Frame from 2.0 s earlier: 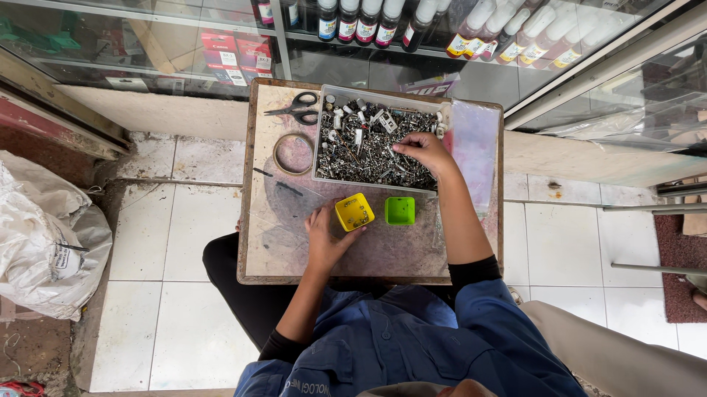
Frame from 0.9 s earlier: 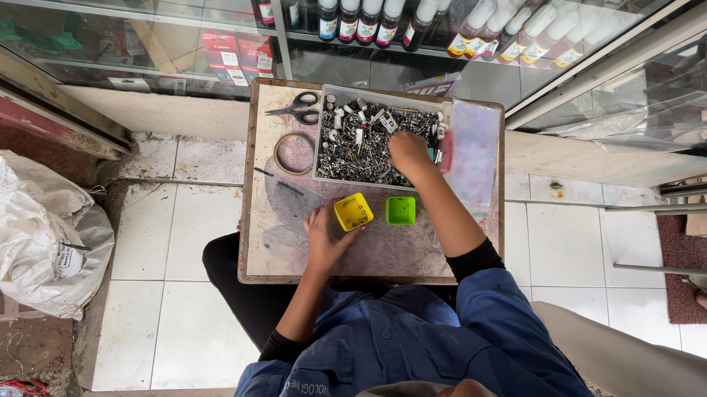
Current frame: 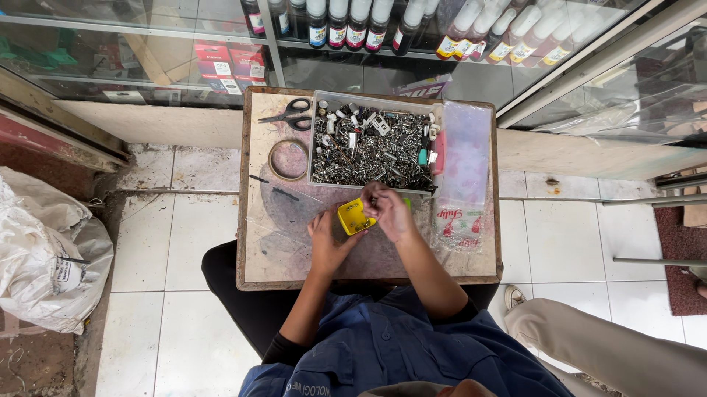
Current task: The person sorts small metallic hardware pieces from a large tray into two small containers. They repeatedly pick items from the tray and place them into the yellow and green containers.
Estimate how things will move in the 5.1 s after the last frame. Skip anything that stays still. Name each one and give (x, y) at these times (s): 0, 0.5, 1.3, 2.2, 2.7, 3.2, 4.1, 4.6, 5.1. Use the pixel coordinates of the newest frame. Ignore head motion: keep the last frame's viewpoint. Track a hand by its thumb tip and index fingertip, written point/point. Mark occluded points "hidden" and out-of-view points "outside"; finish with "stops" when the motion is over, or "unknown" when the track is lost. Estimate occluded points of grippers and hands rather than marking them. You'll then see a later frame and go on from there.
right hand: (377, 191)/(364, 192) (396, 167)/(392, 165) (416, 127)/(421, 124) (401, 128)/(402, 124) (403, 132)/(405, 127) (399, 130)/(400, 125) (359, 221)/(356, 215) (396, 153)/(397, 146) (398, 153)/(396, 148)

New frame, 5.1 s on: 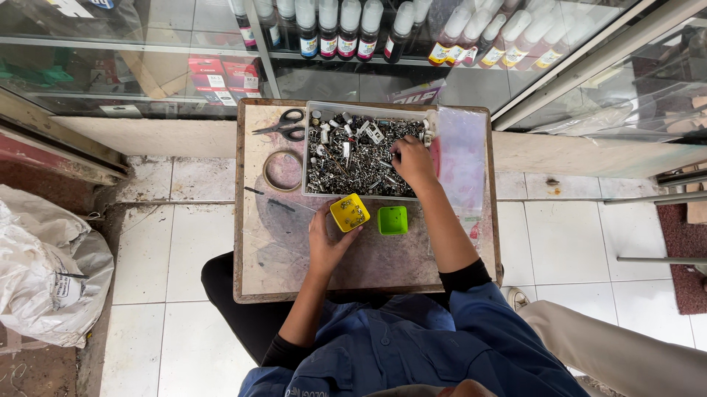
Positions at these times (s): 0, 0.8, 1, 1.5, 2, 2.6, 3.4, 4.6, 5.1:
small yellow plastic container: (349, 213) (348, 222) (359, 227) (352, 224) stops
left hand: (359, 228)/(334, 202) (358, 237)/(334, 210) (368, 242)/(347, 214) (362, 241)/(339, 212) stops
right hand: (395, 158)/(393, 154) (372, 180)/(374, 161) (377, 170)/(379, 166) (392, 170)/(400, 161) (404, 166)/(402, 151) (404, 156)/(404, 142) (393, 157)/(395, 143) (419, 140)/(417, 136) (399, 153)/(392, 150)

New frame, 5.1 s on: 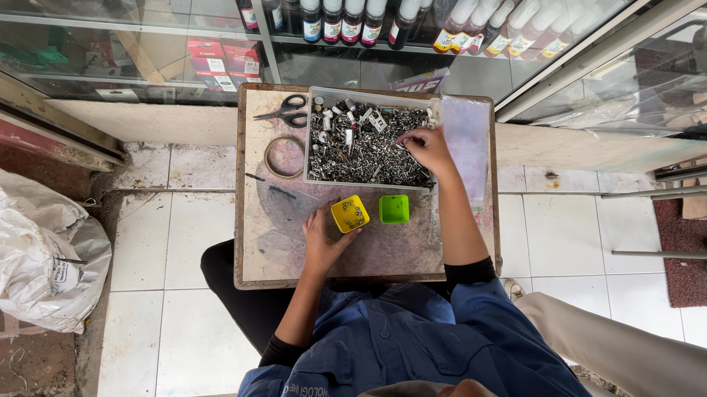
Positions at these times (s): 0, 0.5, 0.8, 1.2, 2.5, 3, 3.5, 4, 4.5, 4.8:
right hand: (401, 141)/(395, 138) (393, 153)/(395, 132) (391, 161)/(395, 145) (394, 165)/(396, 152) (386, 165)/(390, 159) (386, 169)/(390, 164) (373, 200)/(365, 195) (381, 180)/(375, 173) (396, 155)/(397, 148) (355, 169)/(353, 166)

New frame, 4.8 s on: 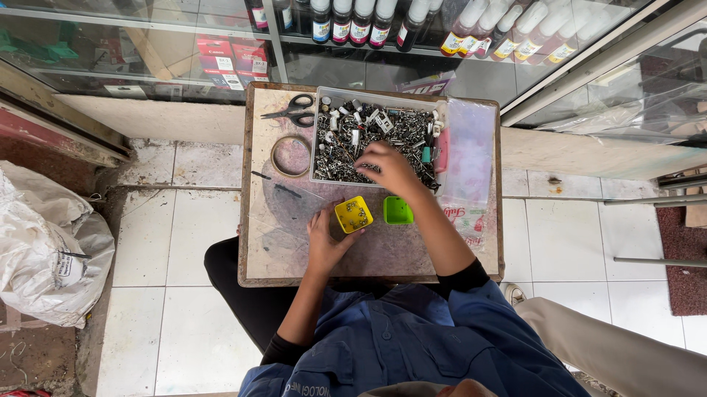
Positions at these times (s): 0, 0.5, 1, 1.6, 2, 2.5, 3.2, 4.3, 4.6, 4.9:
right hand: (359, 169)/(357, 167) (351, 171)/(351, 168) (370, 164)/(368, 157) (364, 170)/(364, 174) (362, 170)/(359, 175) (365, 171)/(363, 171) (359, 168)/(350, 168) (366, 173)/(373, 168) (375, 157)/(367, 150) (344, 167)/(341, 160)

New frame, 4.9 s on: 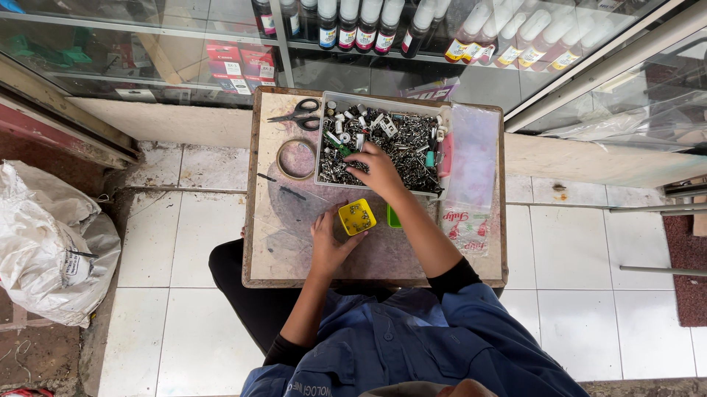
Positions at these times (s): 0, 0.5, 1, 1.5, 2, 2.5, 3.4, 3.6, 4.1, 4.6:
right hand: (349, 169)/(346, 163) (356, 164)/(351, 159) (357, 214)/(352, 210) (341, 169)/(333, 160) (339, 171)/(334, 157) (347, 160)/(345, 156) (384, 170)/(382, 160) (375, 164)/(379, 159) (405, 170)/(393, 156) (418, 156)/(409, 149)

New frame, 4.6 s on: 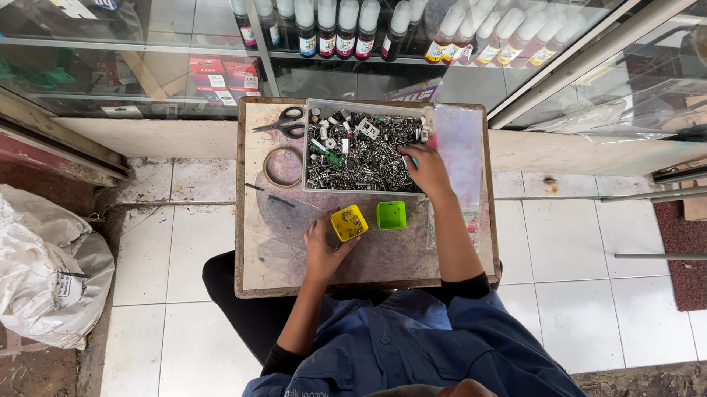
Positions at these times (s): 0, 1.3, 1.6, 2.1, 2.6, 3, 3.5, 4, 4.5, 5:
right hand: (406, 157)/(397, 151) (397, 172)/(396, 167) (399, 180)/(400, 175) (382, 170)/(382, 165) (407, 152)/(408, 147) (385, 163)/(383, 158) (386, 160)/(377, 163) (379, 156)/(375, 152) (369, 156)/(371, 154) (377, 150)/(378, 148)

